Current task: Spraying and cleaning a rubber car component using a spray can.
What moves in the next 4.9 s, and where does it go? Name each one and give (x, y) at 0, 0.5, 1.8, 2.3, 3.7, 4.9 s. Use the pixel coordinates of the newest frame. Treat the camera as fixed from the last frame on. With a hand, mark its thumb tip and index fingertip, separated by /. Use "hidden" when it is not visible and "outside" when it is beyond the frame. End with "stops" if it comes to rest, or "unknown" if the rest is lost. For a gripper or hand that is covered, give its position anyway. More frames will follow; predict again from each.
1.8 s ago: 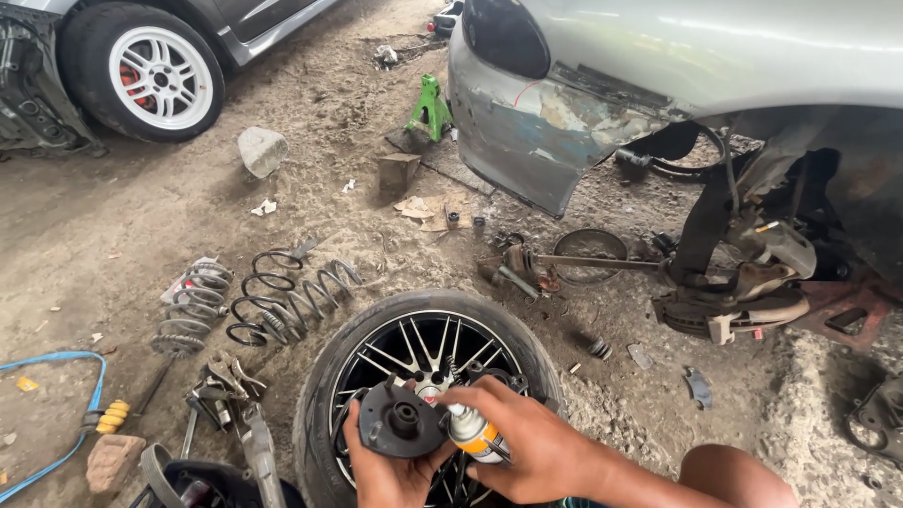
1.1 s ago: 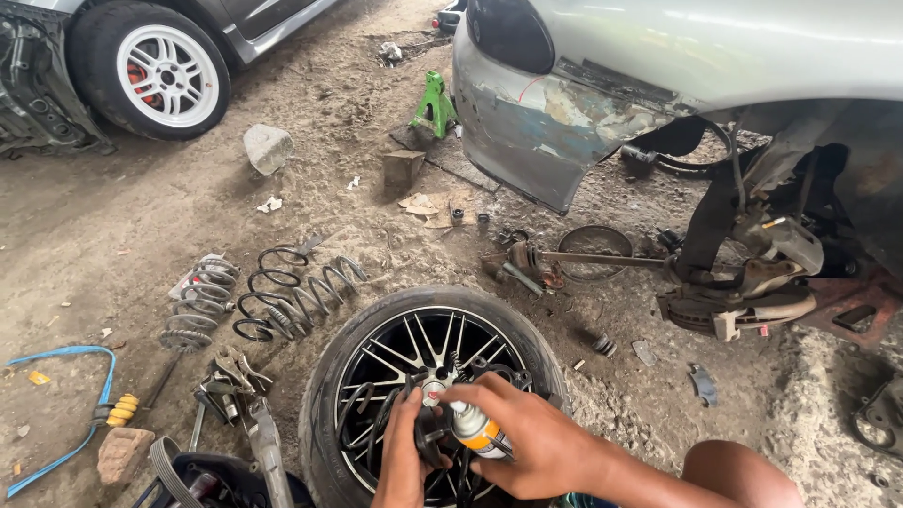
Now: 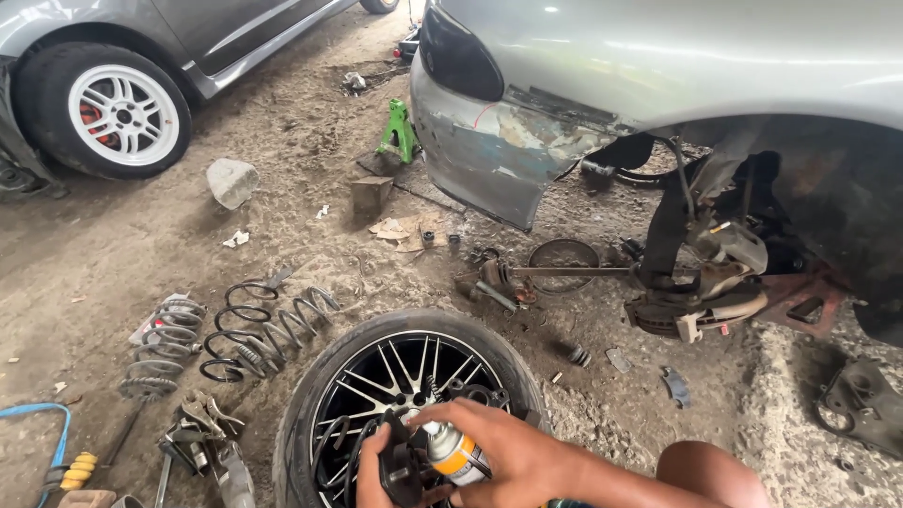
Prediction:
black rubber strut mount: (399, 459) (404, 468) (405, 448) (403, 445) (400, 445) (379, 449)
white and orange spray can: (463, 459) (470, 456) (479, 463) (483, 455) (491, 450) (475, 462)
left hand: (384, 438)/(405, 423) (401, 428)/(415, 427) (426, 441)/(408, 414) (429, 443)/(405, 413) (439, 455)/(406, 410) (367, 436)/(365, 407)
right hand: (454, 491)/(409, 419) (459, 492)/(421, 411) (460, 494)/(421, 412) (464, 483)/(428, 404) (468, 473)/(439, 391) (460, 487)/(427, 418)

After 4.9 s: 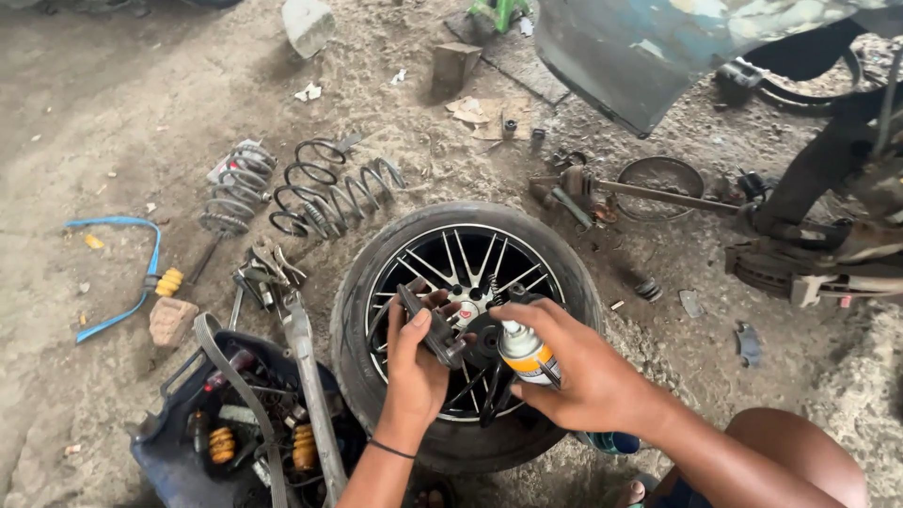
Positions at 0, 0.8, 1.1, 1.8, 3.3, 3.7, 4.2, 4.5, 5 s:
black rubber strut mount: (435, 329) (416, 336) (416, 332) (428, 329) (425, 327) (432, 323) (452, 334) (454, 329) (430, 329)
white and orange spray can: (536, 367) (526, 391) (527, 388) (516, 381) (519, 378) (526, 368) (535, 361) (538, 367) (522, 380)
left hand: (426, 315)/(426, 285) (361, 321)/(428, 286) (353, 319)/(428, 296) (408, 307)/(411, 312) (463, 316)/(422, 303) (474, 325)/(419, 290) (481, 340)/(449, 290) (482, 353)/(463, 295) (446, 303)/(409, 312)
right hand: (514, 386)/(494, 312) (502, 414)/(478, 334) (496, 404)/(483, 321) (495, 406)/(474, 330) (502, 407)/(472, 329) (505, 393)/(483, 315) (513, 383)/(490, 306) (516, 397)/(492, 317) (503, 404)/(474, 334)

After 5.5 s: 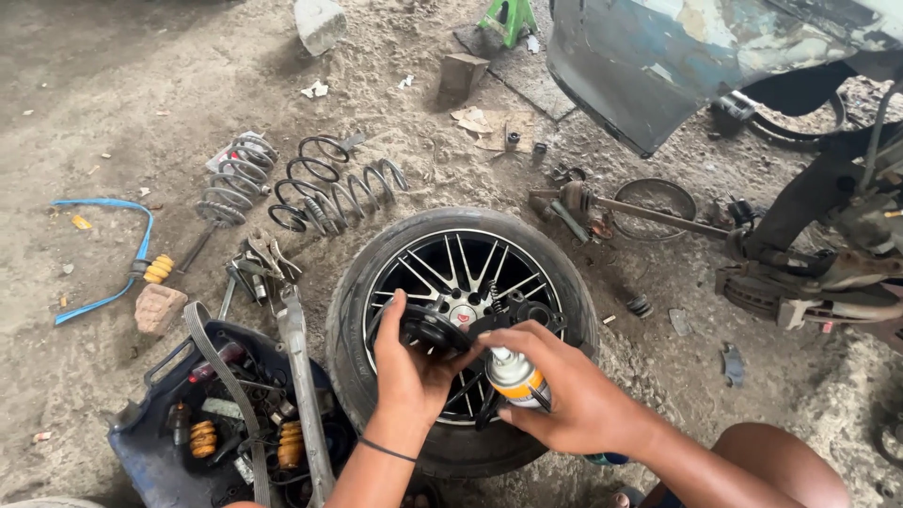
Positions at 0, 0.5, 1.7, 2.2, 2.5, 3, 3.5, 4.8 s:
black rubber strut mount: (432, 332) (428, 328) (445, 342) (445, 339) (444, 329) (418, 338) (464, 326) (530, 307)
white and orange spray can: (525, 385) (532, 383) (551, 387) (550, 377) (546, 379) (555, 385) (588, 322) (611, 423)
left hand: (401, 290)/(440, 306) (381, 313)/(434, 279) (437, 346)/(459, 278) (405, 311)/(444, 308) (402, 304)/(441, 305) (373, 302)/(427, 323) (419, 300)/(462, 292) (507, 311)/(510, 302)
right hand: (501, 415)/(481, 339) (511, 410)/(487, 333) (520, 404)/(500, 319) (516, 392)/(506, 312) (517, 400)/(500, 313) (530, 410)/(503, 327) (575, 352)/(540, 275) (580, 434)/(567, 338)

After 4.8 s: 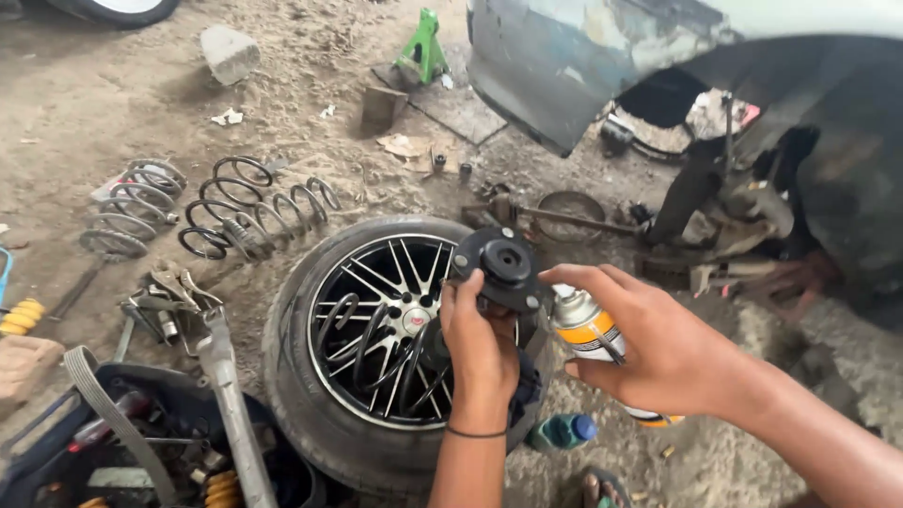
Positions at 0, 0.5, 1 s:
black rubber strut mount: (501, 270) (521, 276) (504, 262)
white and orange spray can: (604, 350) (598, 378) (579, 341)
left hand: (479, 276)/(480, 268) (474, 288)/(497, 276) (470, 280)/(481, 293)
right hand: (575, 372)/(549, 277) (596, 407)/(543, 326) (554, 374)/(523, 280)

